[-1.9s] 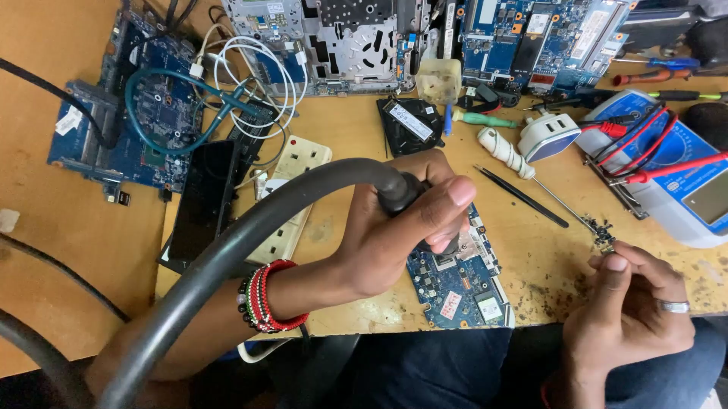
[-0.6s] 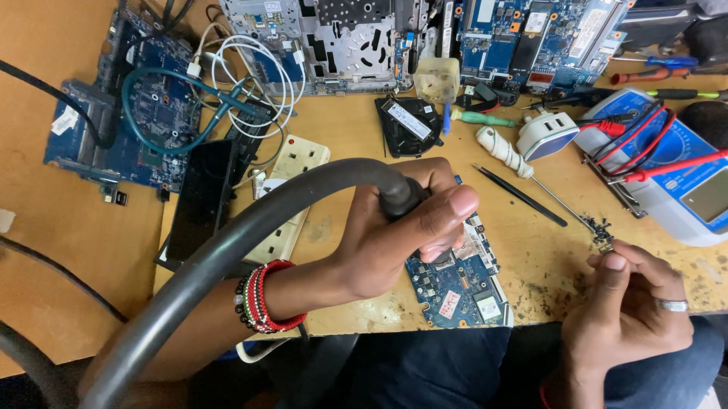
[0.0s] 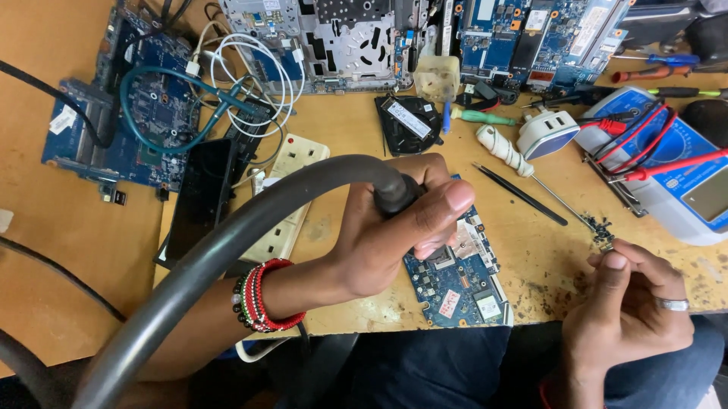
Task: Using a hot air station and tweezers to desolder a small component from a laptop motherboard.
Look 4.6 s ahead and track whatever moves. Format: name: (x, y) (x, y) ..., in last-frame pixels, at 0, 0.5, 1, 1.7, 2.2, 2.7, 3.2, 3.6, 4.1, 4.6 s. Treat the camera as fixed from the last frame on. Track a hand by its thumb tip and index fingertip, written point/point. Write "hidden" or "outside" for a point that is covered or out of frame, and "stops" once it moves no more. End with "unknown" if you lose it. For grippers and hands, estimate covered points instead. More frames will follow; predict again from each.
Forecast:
black hot air gun with hose: (397, 194) (388, 188) stops
left hand: (463, 199)/(426, 228) (451, 183)/(419, 220) (443, 181)/(415, 217) (444, 181)/(420, 216) (447, 179)/(424, 214) (449, 182)/(426, 215) (446, 184)/(421, 218) stops

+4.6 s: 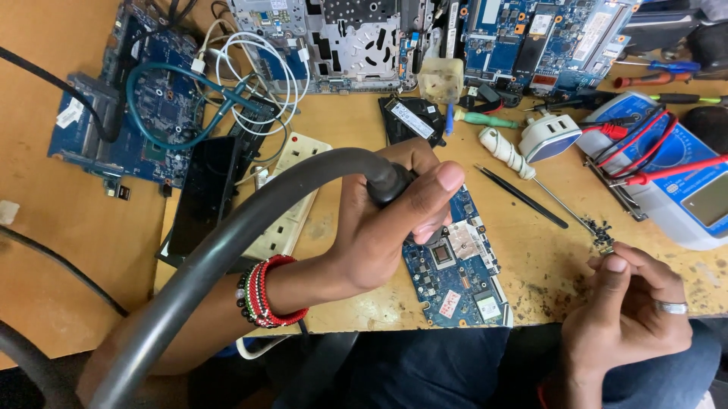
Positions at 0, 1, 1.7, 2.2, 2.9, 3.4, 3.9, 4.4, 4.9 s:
black hot air gun with hose: (390, 184) (390, 188) (394, 189) (400, 192) (399, 193) (399, 194) (402, 191) (407, 192) (408, 193)
left hand: (452, 180)/(423, 215) (451, 183)/(422, 218) (455, 187)/(426, 226) (462, 189)/(428, 225) (462, 195)/(434, 226) (464, 194)/(433, 227) (464, 194)/(432, 224) (472, 195)/(444, 225) (473, 198)/(443, 225)

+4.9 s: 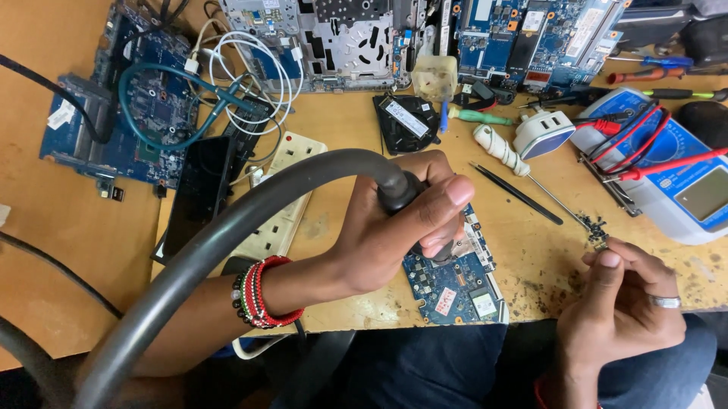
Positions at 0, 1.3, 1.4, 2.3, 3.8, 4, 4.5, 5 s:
left hand: (464, 195)/(436, 223) (462, 193)/(433, 221) (462, 194)/(436, 222) (464, 193)/(436, 224) (454, 188)/(427, 222) (455, 187)/(424, 223) (456, 188)/(429, 221) (454, 183)/(421, 220)

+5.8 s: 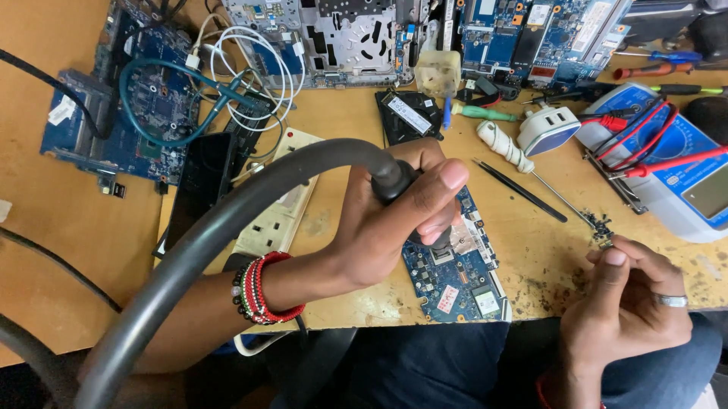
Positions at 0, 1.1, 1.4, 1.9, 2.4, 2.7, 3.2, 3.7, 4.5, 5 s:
left hand: (455, 178)/(423, 213) (453, 170)/(421, 212) (452, 171)/(419, 211) (452, 171)/(419, 210) (448, 169)/(418, 216) (447, 165)/(420, 206) (452, 164)/(424, 205) (447, 161)/(424, 206) stops

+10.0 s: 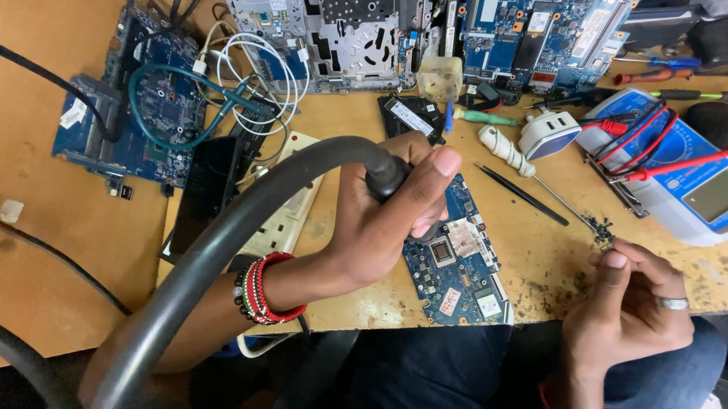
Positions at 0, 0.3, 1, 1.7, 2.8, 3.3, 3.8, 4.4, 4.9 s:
left hand: (450, 166)/(417, 209) (447, 167)/(417, 209) (446, 164)/(418, 210) (447, 170)/(418, 216) (449, 176)/(421, 223) (450, 181)/(422, 227) (448, 178)/(416, 223) (444, 174)/(413, 215) (440, 169)/(412, 210)

